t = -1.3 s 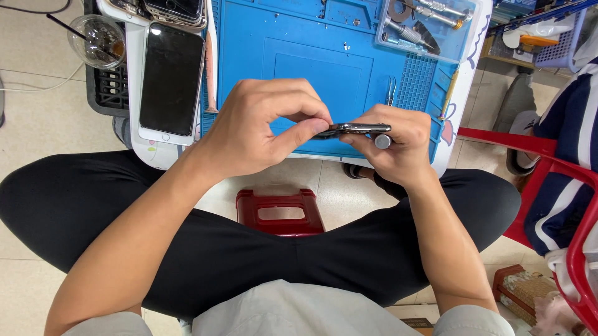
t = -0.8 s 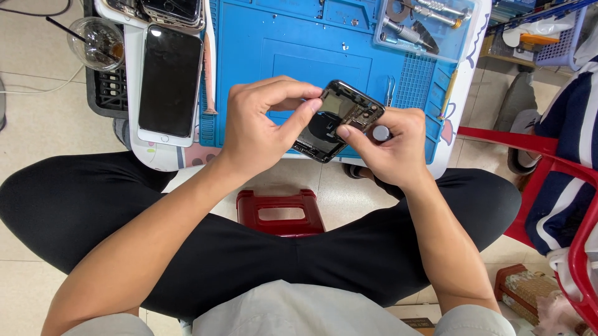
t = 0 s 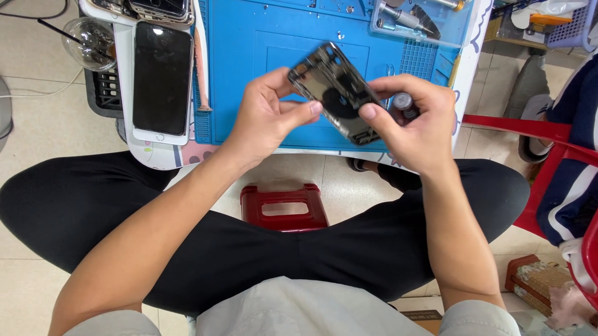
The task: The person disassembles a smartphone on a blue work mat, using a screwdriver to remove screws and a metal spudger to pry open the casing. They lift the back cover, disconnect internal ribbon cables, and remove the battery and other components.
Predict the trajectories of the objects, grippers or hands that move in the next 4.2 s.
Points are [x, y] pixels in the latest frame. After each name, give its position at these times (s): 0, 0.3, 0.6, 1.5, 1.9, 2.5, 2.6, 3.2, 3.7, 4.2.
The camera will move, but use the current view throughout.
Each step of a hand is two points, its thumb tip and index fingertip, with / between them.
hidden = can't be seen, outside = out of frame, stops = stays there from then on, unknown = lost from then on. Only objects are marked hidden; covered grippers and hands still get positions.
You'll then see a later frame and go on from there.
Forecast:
opened black smartphone housing: [338, 93] [347, 82] [361, 89] [358, 97] [360, 99] [322, 85] [320, 82] [322, 75] [316, 81] [315, 78]
silver-capped precision screwdriver: [404, 105] [428, 96] [445, 93] [448, 100] [451, 105] [383, 88] [380, 85] [400, 72] [344, 83] [331, 85]
left hand: [321, 108]/[319, 80] [322, 110]/[317, 79] [328, 128]/[326, 86] [325, 129]/[321, 100] [325, 129]/[322, 103] [284, 92]/[279, 88] [282, 88]/[278, 79] [286, 82]/[277, 69] [283, 84]/[277, 80] [284, 85]/[277, 77]
right hand: [361, 102]/[367, 92] [381, 99]/[401, 96] [399, 88]/[415, 85] [400, 96]/[416, 90] [402, 99]/[418, 91] [348, 79]/[357, 81] [346, 76]/[354, 78] [377, 59]/[372, 53] [318, 75]/[329, 83] [307, 75]/[321, 79]

